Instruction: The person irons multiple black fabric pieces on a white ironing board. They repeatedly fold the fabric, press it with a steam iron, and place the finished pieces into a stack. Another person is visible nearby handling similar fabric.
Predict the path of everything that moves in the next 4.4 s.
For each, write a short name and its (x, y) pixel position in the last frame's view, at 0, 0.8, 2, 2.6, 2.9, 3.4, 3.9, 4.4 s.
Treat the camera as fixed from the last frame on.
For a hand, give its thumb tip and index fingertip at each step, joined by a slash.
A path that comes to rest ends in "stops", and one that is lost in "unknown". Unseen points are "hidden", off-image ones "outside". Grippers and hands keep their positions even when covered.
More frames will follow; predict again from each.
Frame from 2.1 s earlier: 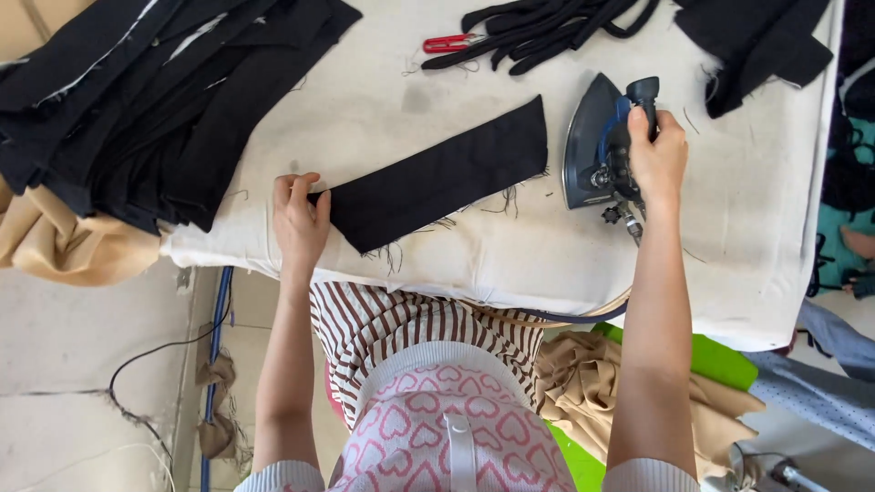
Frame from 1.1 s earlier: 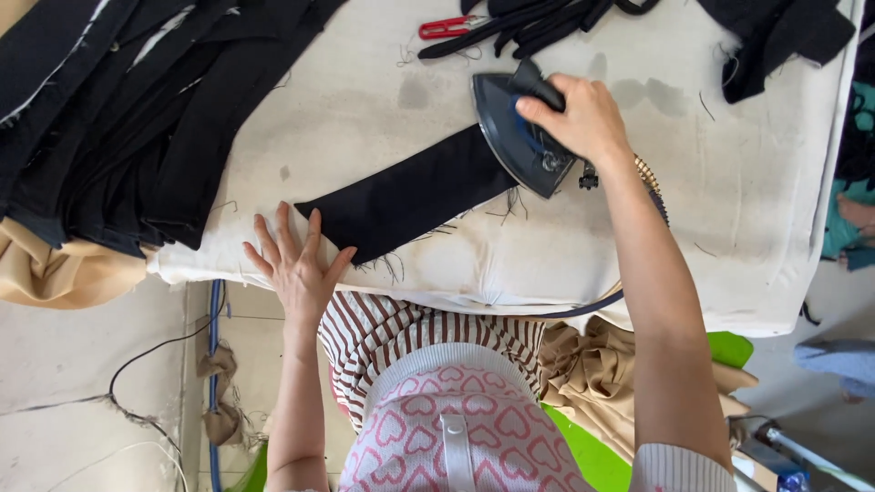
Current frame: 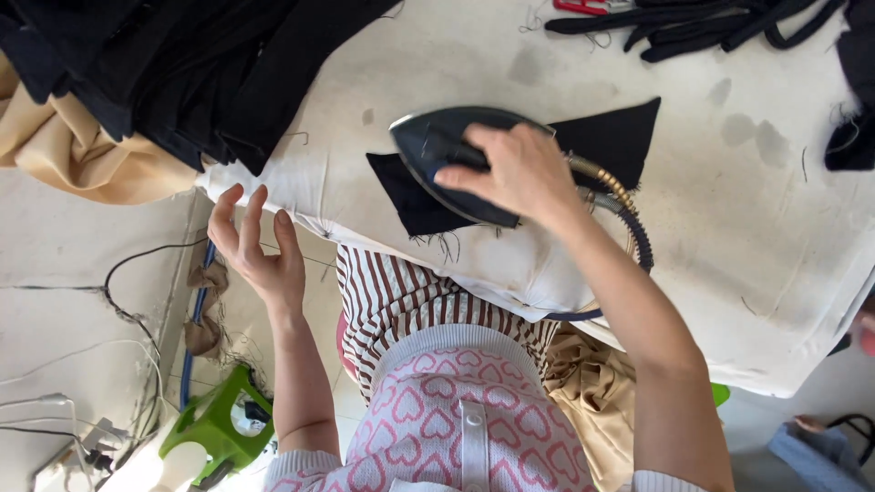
dark steam iron with blue lever: (468, 161) (512, 175) (773, 205) stops
black fabric strip with white inner edge: (561, 148) (561, 148) (589, 193) (535, 221) (562, 219) (582, 271) (596, 409) (585, 294)
left hand: (278, 210)/(265, 186) (279, 235)/(280, 221) (417, 209)/(419, 207) (386, 205)/(390, 206) (414, 229)/(412, 219) (516, 304)/(522, 305) (517, 373)/(544, 327) (443, 252)/(429, 250)
right hand: (434, 183)/(467, 164) (504, 158)/(542, 153) (717, 175)/(747, 154) (612, 198)/(629, 200) (650, 177)/(687, 168) (527, 281)/(521, 275) (608, 418)/(606, 389) (670, 269)/(666, 249)

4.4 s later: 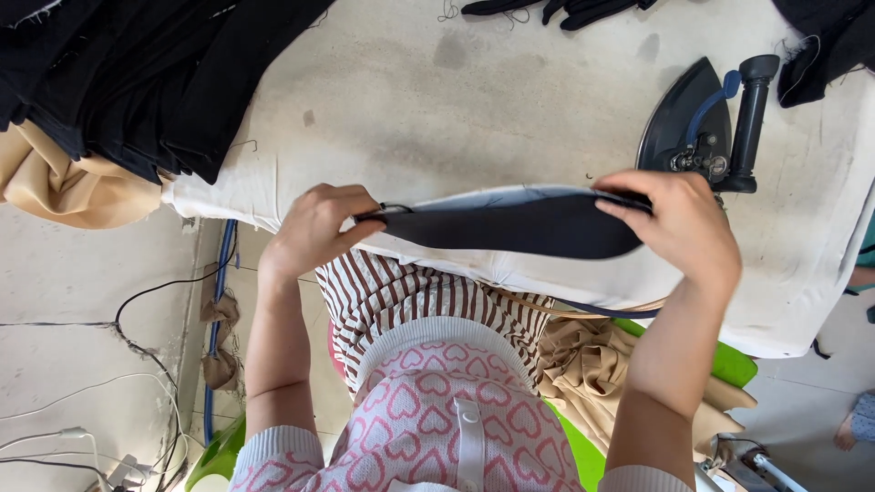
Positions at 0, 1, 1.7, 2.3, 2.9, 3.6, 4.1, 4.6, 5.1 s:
black fabric strip with white inner edge: (499, 225) (469, 162) (487, 164) (484, 166) (473, 169) stops
left hand: (383, 221)/(371, 221) (374, 153)/(369, 143) (465, 187)/(477, 150) (495, 198)/(490, 167) (504, 188)/(504, 165) (540, 165)/(562, 138) (540, 165)/(561, 140) (549, 172)/(574, 133) (550, 167)/(574, 130)
right hand: (602, 204)/(596, 186) (564, 127)/(559, 123) (567, 145)/(564, 153) (579, 170)/(565, 150) (572, 173)/(563, 151) (578, 171)/(572, 148) (596, 129)/(603, 111) (596, 129)/(601, 117) (745, 90)/(744, 106)

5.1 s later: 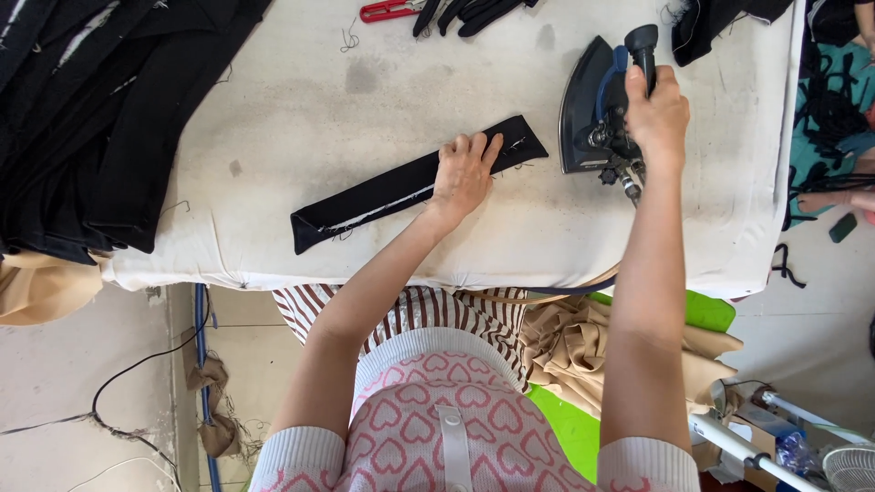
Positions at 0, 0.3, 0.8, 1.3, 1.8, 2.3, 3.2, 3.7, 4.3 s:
dark steam iron with blue lever: (608, 109) (570, 133) (541, 140) (543, 139) (544, 138) (547, 139) (502, 152) (435, 166) (353, 191)
black fabric strip with white inner edge: (417, 183) (415, 184) (423, 175) (402, 181) (402, 184) (400, 182) (398, 181) (383, 187) (418, 175)
left hand: (487, 171)/(499, 133) (485, 176)/(498, 137) (416, 210)/(414, 184) (306, 209)/(315, 214) (301, 224)/(313, 210) (305, 232)/(311, 213) (311, 224)/(306, 214) (304, 223)/(306, 217) (300, 231)/(301, 225)
right hand: (637, 68)/(642, 82) (586, 113)/(600, 131) (541, 108)/(571, 132) (551, 110)/(579, 132) (551, 111)/(589, 138) (553, 110)/(590, 137) (500, 132)/(531, 146) (421, 158)/(462, 160) (326, 204)/(369, 184)

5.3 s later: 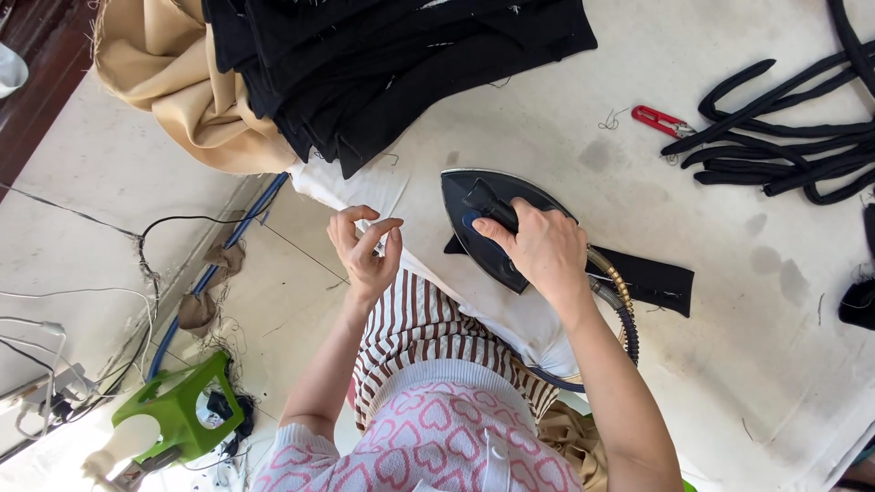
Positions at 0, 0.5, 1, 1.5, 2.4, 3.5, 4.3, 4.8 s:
dark steam iron with blue lever: (503, 223) (511, 232) (511, 242) (580, 265) (766, 309) (748, 308) (808, 334) (809, 326)
black fabric strip with white inner edge: (602, 267) (602, 267) (602, 267) (602, 267) (588, 267) outside outside outside
left hand: (394, 226)/(398, 225) (394, 232)/(399, 232) (397, 242)/(404, 244) (414, 241)/(420, 244) (486, 239)/(483, 226) outside (544, 193)/(550, 149) (555, 196)/(561, 150)
right hand: (477, 219)/(520, 229) (477, 218)/(519, 233) (479, 216)/(519, 227) (558, 237)/(583, 256) (792, 271)/(763, 303) (796, 268)/(763, 293) (829, 280)/(789, 289) outside

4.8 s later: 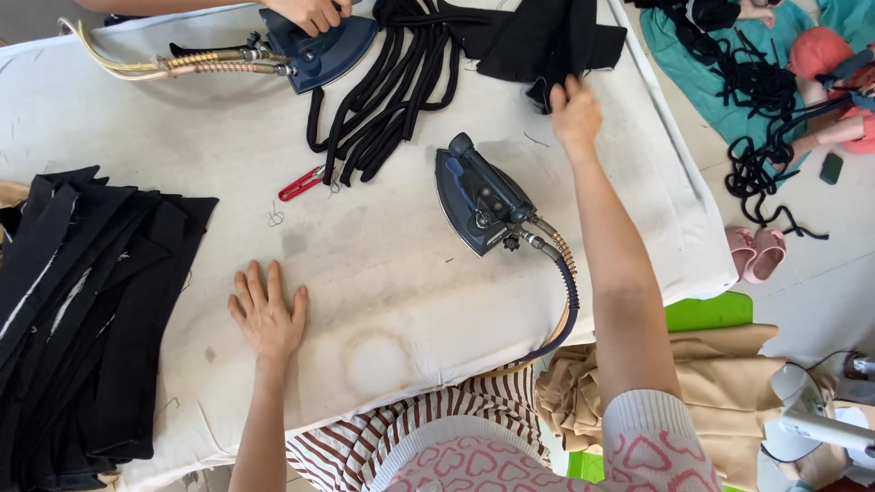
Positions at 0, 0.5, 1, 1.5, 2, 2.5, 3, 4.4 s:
dark steam iron with blue lever: (481, 195) (481, 195) (481, 195) (482, 196) (456, 208) (400, 187) (365, 242) (473, 200)
black fabric strip with frayed edge: (561, 41) (546, 120) (437, 316) (362, 272) (342, 287) stops
left hand: (302, 289)/(273, 264) (311, 297)/(272, 266) (359, 376)/(344, 351) (310, 344)/(307, 321) (239, 361)/(240, 353) (232, 367)/(240, 363) (208, 383)/(234, 376) (354, 385)/(344, 365)
right hand: (557, 85)/(565, 80) (550, 102)/(488, 110) (432, 243)/(386, 265) (484, 162)/(502, 152) (455, 185)/(471, 186) (379, 152)/(417, 161) (350, 227)/(391, 219) (463, 155)/(496, 164)

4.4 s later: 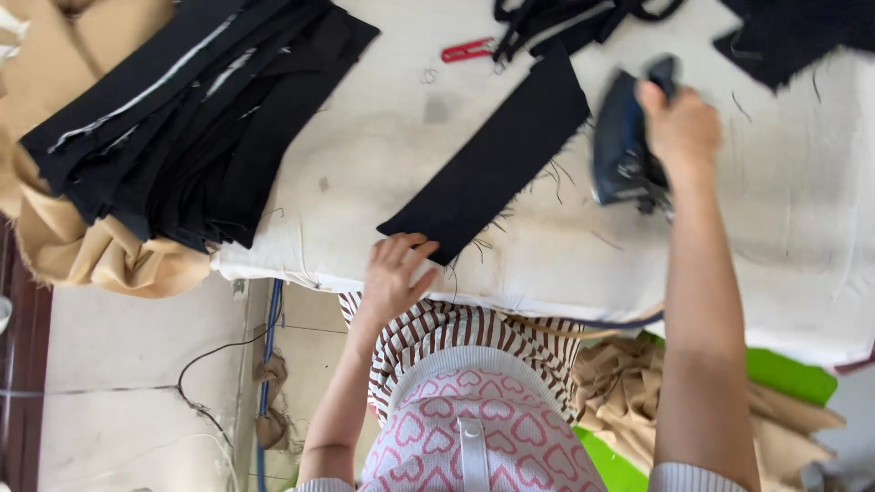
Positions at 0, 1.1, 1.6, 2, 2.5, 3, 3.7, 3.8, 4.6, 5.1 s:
dark steam iron with blue lever: (632, 139) (677, 153) stops
black fabric strip with frayed edge: (492, 161) (439, 196) (468, 197) (456, 201) (445, 219) (468, 188) (483, 200) (482, 201) (473, 200) (481, 200)
left hand: (432, 268)/(433, 245) (348, 244)/(353, 233) (369, 240)/(364, 217) (399, 251)/(405, 228) (363, 221)/(359, 211) (384, 183)/(381, 166) (471, 197)/(471, 199) (471, 201)/(473, 202) (519, 219)/(516, 187) (558, 225)/(553, 181)
right hand: (646, 84)/(671, 112) (522, 180)/(519, 175) (574, 138)/(581, 128) (496, 193)/(466, 165) (518, 186)/(523, 179) (547, 158)/(542, 147) (562, 173)/(562, 176) (563, 177)/(561, 178) (571, 202)/(562, 189) (577, 208)/(563, 188)

